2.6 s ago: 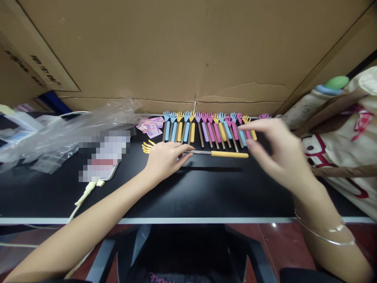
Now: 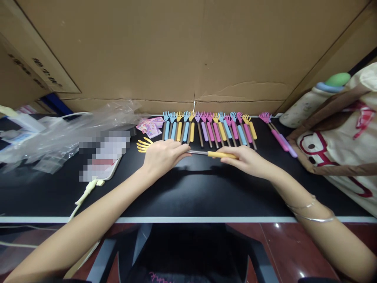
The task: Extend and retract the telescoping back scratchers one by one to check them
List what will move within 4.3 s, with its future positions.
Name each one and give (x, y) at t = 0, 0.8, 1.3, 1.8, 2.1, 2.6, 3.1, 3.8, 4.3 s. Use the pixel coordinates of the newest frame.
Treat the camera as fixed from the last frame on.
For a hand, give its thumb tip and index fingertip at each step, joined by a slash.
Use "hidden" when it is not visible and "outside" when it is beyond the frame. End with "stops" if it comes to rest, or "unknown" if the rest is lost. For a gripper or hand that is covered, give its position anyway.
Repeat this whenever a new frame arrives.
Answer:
yellow telescoping back scratcher: (190, 152) (191, 153) (195, 148) (209, 139) (208, 133) (204, 136) (203, 136) (201, 139) (199, 139)
left hand: (191, 152)/(182, 152) (189, 154)/(178, 156) (189, 150)/(185, 148) (173, 132)/(169, 132) (167, 120)/(166, 125) (168, 123)/(166, 129) stops
right hand: (219, 159)/(214, 157) (220, 156)/(219, 156) (222, 150)/(221, 146) (236, 145)/(239, 138) (247, 134)/(250, 132) (245, 132)/(249, 137) (242, 135)/(249, 138) (239, 136)/(243, 141) (236, 137)/(240, 141)

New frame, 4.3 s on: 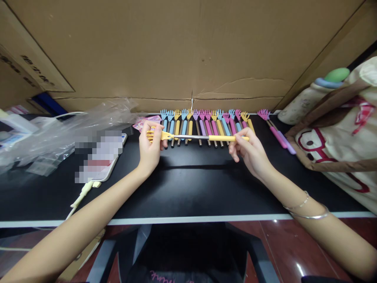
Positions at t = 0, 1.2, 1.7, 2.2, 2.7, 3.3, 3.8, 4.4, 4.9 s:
yellow telescoping back scratcher: (197, 138) (197, 140) (196, 142) (199, 136) (196, 139) (204, 137) (199, 137) (202, 147) (199, 159)
left hand: (162, 124)/(161, 130) (161, 126)/(163, 132) (160, 127)/(162, 133) (162, 125)/(163, 131) (157, 125)/(160, 131) (169, 128)/(169, 132) (164, 125)/(165, 129) (172, 148)/(171, 145) (169, 160)/(171, 155)
right hand: (235, 135)/(239, 139) (234, 135)/(239, 146) (231, 137)/(234, 151) (236, 134)/(238, 134) (233, 138)/(224, 139) (238, 129)/(238, 133) (232, 138)/(230, 139) (232, 152)/(233, 149) (227, 161)/(228, 160)

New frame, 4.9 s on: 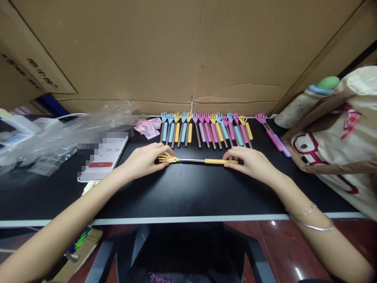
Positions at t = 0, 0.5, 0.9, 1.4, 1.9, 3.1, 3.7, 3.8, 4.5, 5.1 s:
right hand: (225, 163)/(226, 162) (230, 163)/(230, 160) stops

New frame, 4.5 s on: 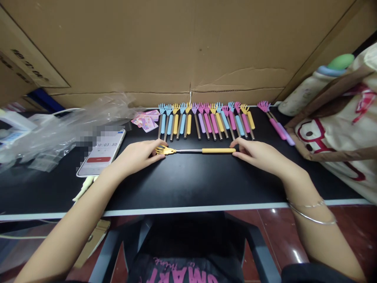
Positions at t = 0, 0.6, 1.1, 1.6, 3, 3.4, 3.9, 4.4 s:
left hand: (165, 154)/(165, 146) (165, 154)/(165, 146) (165, 155)/(166, 147) (165, 155)/(164, 148) (165, 155)/(164, 149) (165, 155)/(163, 150) (166, 154)/(165, 149) (172, 156)/(173, 151)
right hand: (233, 153)/(233, 149) (234, 153)/(233, 149) (234, 154)/(236, 152) (234, 154)/(240, 154) (234, 154)/(239, 155) (234, 154)/(239, 154) (234, 154)/(238, 154) (235, 146)/(237, 147)

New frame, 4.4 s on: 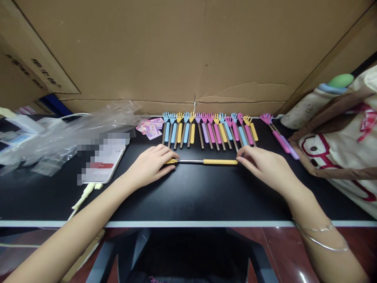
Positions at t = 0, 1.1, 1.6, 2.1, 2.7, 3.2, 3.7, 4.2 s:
yellow telescoping back scratcher: (197, 161) (199, 164) (201, 151) (195, 149) (203, 159) (200, 161) (192, 148) (195, 150)
left hand: (175, 166)/(176, 160) (182, 165)/(177, 164) (132, 150)/(126, 148) (104, 147)/(105, 150) (181, 158)/(172, 162) (183, 162)/(174, 164) (86, 145)/(80, 150) (120, 149)/(122, 151)
right hand: (238, 158)/(240, 158) (216, 166)/(216, 164) (274, 156)/(277, 151) (289, 153)/(289, 150) (222, 161)/(229, 162) (216, 161)/(221, 162) (295, 152)/(297, 150) (266, 152)/(268, 151)

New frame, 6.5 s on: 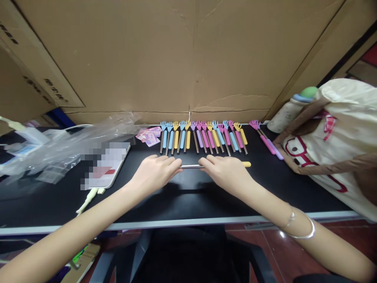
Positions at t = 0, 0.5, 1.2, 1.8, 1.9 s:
yellow telescoping back scratcher: (199, 166) (188, 149) (189, 154) (200, 163) (200, 166)
left hand: (182, 167)/(174, 169) (103, 147)/(94, 150) unknown
right hand: (201, 166)/(206, 167) (260, 151)/(265, 153) (276, 153)/(279, 156) (205, 163)/(210, 165) (205, 164)/(208, 166)

